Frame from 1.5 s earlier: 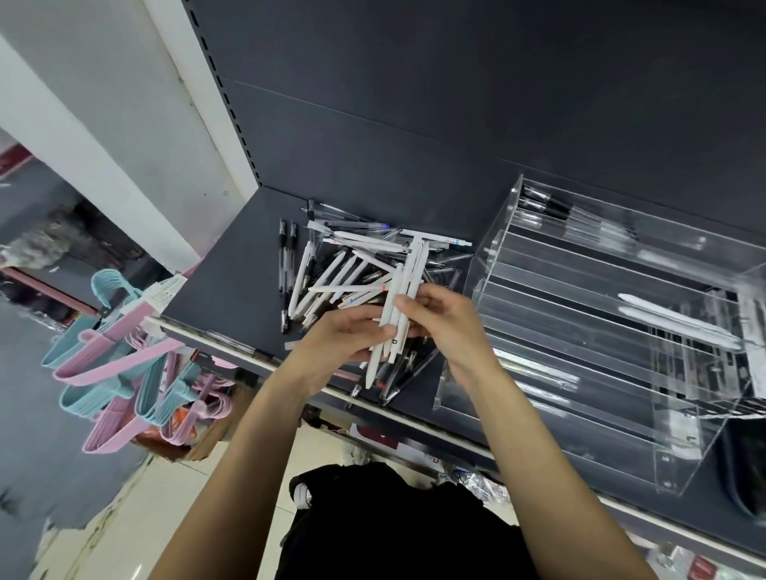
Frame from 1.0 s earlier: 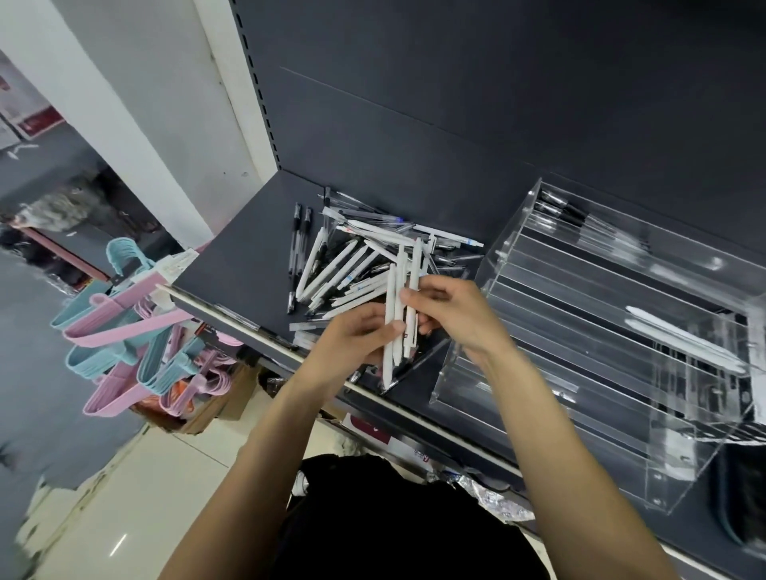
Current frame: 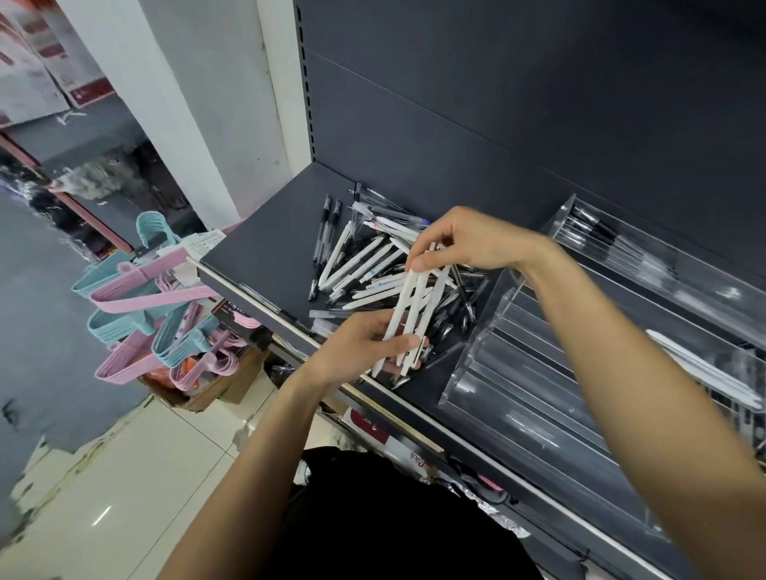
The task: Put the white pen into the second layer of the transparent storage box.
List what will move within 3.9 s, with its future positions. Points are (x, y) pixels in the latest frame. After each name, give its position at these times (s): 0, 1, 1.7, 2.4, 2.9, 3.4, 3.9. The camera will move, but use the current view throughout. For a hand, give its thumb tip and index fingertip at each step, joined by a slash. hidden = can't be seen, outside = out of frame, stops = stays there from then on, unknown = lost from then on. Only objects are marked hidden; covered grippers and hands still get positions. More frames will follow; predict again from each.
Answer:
white pen: (426, 319) (437, 256) (634, 353) (697, 355) outside stops
white pen: (413, 313) (427, 279) (588, 357) (623, 359) (653, 349) (687, 331) (680, 339)
white pen: (395, 322) (423, 279) (607, 366) (659, 378) (684, 365) (654, 348) (663, 362)
left hand: (419, 340)/(426, 333) (441, 283)/(457, 271) (617, 377)/(628, 368) (656, 371)/(641, 355) (685, 367)/(680, 348) (649, 347)/(642, 317) (659, 363)/(645, 333)
right hand: (409, 266)/(405, 267) (475, 297)/(475, 296) (643, 393)/(641, 379) (750, 366)/(703, 346) (707, 386)/(695, 370) (748, 359)/(740, 348) outside/(748, 389)

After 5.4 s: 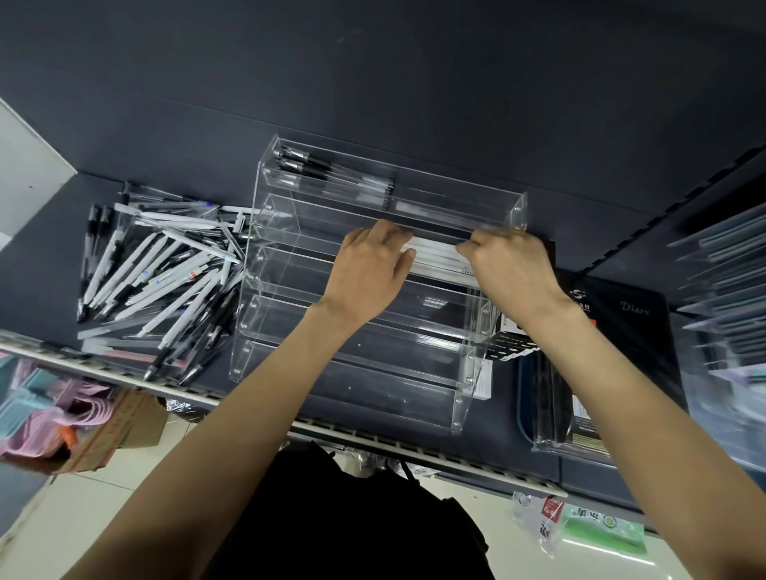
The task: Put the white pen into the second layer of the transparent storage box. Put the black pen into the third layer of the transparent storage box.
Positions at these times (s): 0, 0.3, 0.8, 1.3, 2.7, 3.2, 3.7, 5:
clear pen with black cap: hidden hidden hidden hidden hidden (197, 301) (189, 306) (137, 333)
clear pen with black cap: hidden hidden hidden hidden hidden (179, 308) (169, 296) (108, 337)
clear pen with black grip: hidden hidden hidden hidden hidden (146, 307) (161, 292) (98, 347)
left hand: (409, 248)/(404, 241) (407, 247)/(402, 243) (404, 252)/(401, 256) (214, 249)/(233, 254) (196, 318)/(186, 302) (143, 290)/(162, 289) (160, 283)/(166, 281) (119, 336)/(142, 328)
right hand: (499, 270)/(476, 267) (502, 270)/(478, 264) (509, 281)/(485, 276) (334, 300)/(315, 283) (209, 308)/(229, 287) (162, 292)/(194, 277) (153, 292)/(186, 267) (77, 280)/(84, 266)

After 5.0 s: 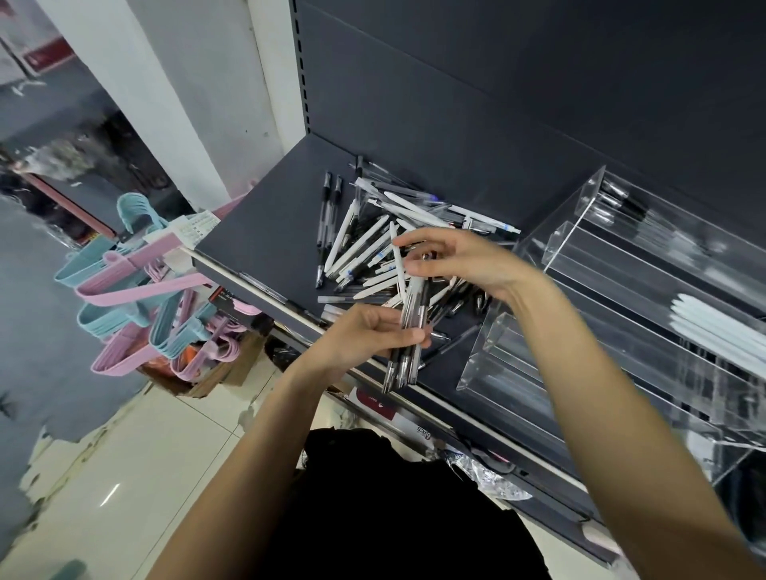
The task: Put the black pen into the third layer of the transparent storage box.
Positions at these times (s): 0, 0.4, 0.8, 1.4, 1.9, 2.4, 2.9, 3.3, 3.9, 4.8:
clear pen with black cap: (419, 329) (414, 335) (460, 201) (458, 248) (570, 285) (674, 220) (646, 212) (659, 220) stops
clear pen with black cap: (408, 330) (404, 332) (457, 210) (450, 251) (552, 284) (566, 250) (563, 244) (618, 231) (647, 212) (656, 216)
clear pen with black grip: (397, 337) (393, 332) (369, 275) (445, 253) (555, 288) (582, 263) (574, 254) (627, 249) (569, 237) (640, 277)
left hand: (423, 334)/(430, 327) (418, 346)/(425, 341) (383, 304)/(388, 303) (464, 277)/(458, 266) (587, 303)/(593, 295) (602, 262)/(605, 253) (596, 248)/(582, 234) (653, 247)/(648, 238) (598, 237)/(581, 215) (558, 273)/(552, 238)
right hand: (403, 270)/(391, 252) (417, 276)/(412, 270) (514, 224)/(521, 211) (488, 289)/(499, 280) (601, 334)/(614, 332) (739, 247)/(737, 245) (698, 228)/(706, 229) (673, 262)/(672, 251) (700, 227)/(685, 223) (690, 297)/(682, 289)

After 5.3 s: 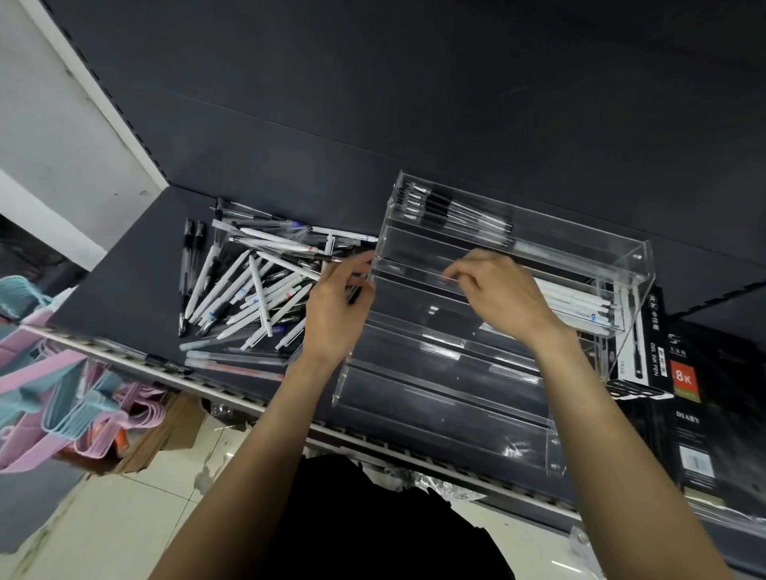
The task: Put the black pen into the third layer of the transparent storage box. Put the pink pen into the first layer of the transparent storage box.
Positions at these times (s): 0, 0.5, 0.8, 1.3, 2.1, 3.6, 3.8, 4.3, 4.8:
clear pen with black grip: (419, 273) (439, 274) (439, 274) (439, 274) (439, 274) (439, 274) (439, 274) hidden hidden
translucent pink pen: (236, 370) (236, 370) (236, 370) (237, 354) (249, 270) (273, 345) (276, 342) (330, 321) (322, 320)
frosted gray pen: (237, 358) (237, 358) (237, 358) (236, 347) (265, 270) (280, 332) (282, 330) (335, 310) (340, 309)
clear pen with black grip: hidden hidden (230, 344) (234, 342) (252, 316) (303, 328) (305, 326) (420, 248) (423, 263)
left hand: (367, 283)/(373, 252) (204, 324)/(207, 309) (198, 351)/(201, 324) (217, 343)/(219, 322) (230, 279)/(250, 271) (287, 307)/(315, 312) (291, 307)/(314, 306) (339, 284)/(368, 285) (328, 274)/(362, 286)
right hand: (464, 268)/(441, 273) (315, 313)/(297, 302) (251, 377)/(258, 349) (267, 350)/(271, 325) (242, 304)/(237, 304) (276, 270)/(289, 277) (260, 275)/(268, 272) (441, 280)/(439, 271) (455, 262)/(439, 255)

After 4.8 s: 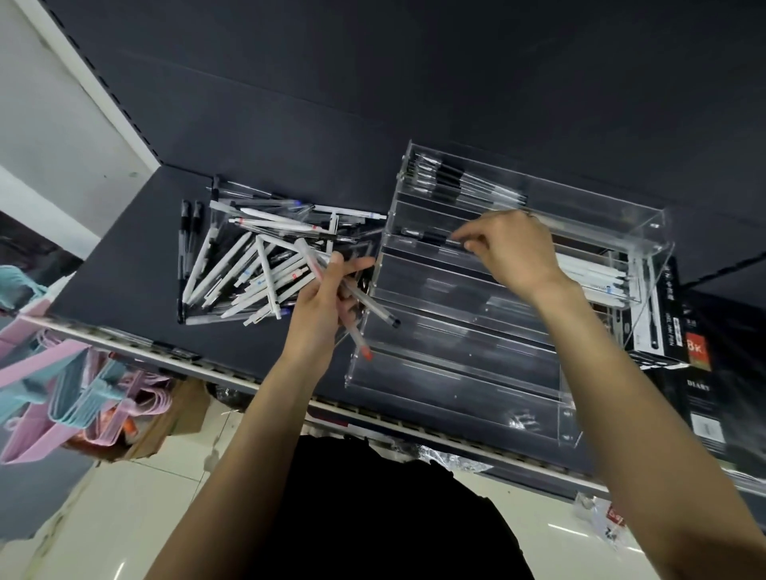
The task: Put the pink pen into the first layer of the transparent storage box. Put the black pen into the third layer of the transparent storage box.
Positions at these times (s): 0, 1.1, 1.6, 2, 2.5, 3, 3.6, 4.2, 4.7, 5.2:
translucent pink pen: (334, 300) (387, 282) (407, 289) (485, 268) (496, 269) (586, 183) (581, 210) (570, 213) stops
frosted gray pen: (353, 288) (395, 272) (415, 281) (587, 216) (577, 226) stops
clear pen with black grip: (433, 239) (425, 239) (447, 247) stops
left hand: (340, 252)/(374, 263) (396, 259)/(397, 256) (422, 268)/(421, 267) (472, 248)/(487, 254) (481, 247)/(467, 229) (544, 158)/(555, 156) (554, 187)/(550, 177) (544, 203)/(555, 191) (233, 307)/(230, 295) (284, 297)/(262, 267)
right hand: (467, 237)/(450, 230) (442, 240)/(428, 229) (445, 287)/(440, 276) (630, 240)/(627, 232) (611, 222)/(591, 217) (656, 195)/(632, 182) (631, 209)/(617, 209) (651, 226)/(630, 208) (319, 317)/(304, 303) (302, 304)/(328, 292)

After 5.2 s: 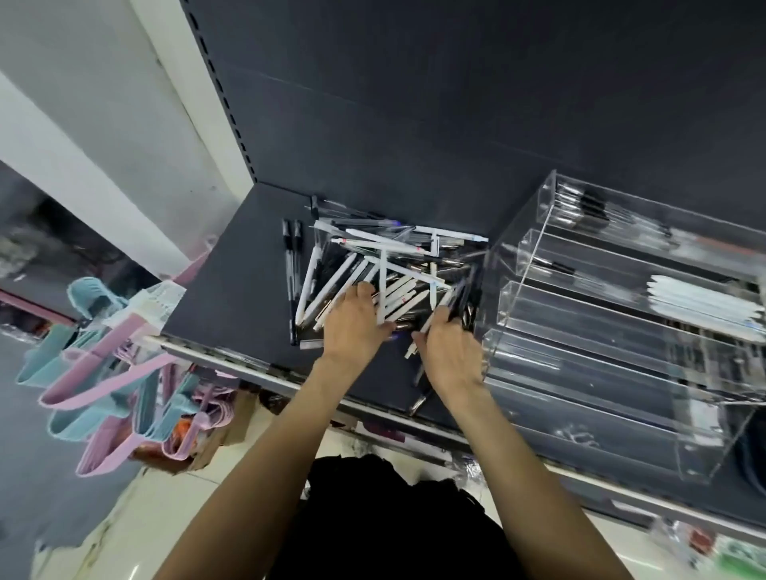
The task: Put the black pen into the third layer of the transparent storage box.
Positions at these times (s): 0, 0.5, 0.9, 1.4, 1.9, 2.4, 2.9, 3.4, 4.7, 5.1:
pair of white pens: (385, 299) (387, 296) (392, 287) (404, 277) (381, 290) (335, 302) (350, 319) (354, 318) (358, 318) (493, 334)
clear pen with black cap: hidden hidden (452, 316) (454, 252) (448, 242) (391, 327) (373, 326) (379, 338) (385, 304) (518, 349)
clear pen with black grip: hidden hidden (442, 337) (439, 304) (398, 293) (351, 295) (364, 329) (369, 337) (375, 304) (506, 346)
left hand: (394, 321)/(370, 290) (393, 318)/(371, 294) (390, 294)/(374, 301) (412, 298)/(424, 304) (387, 311)/(411, 315) (343, 319)/(360, 311) (365, 334)/(376, 322) (372, 345)/(390, 336) (371, 318)/(392, 322) (517, 354)/(536, 360)
right hand: (416, 329)/(439, 317) (424, 334)/(448, 312) (444, 312)/(458, 293) (445, 284)/(437, 272) (457, 271)/(436, 261) (383, 289)/(393, 301) (356, 287)/(365, 289) (349, 282)/(352, 278) (405, 311)/(409, 294) (499, 321)/(506, 307)

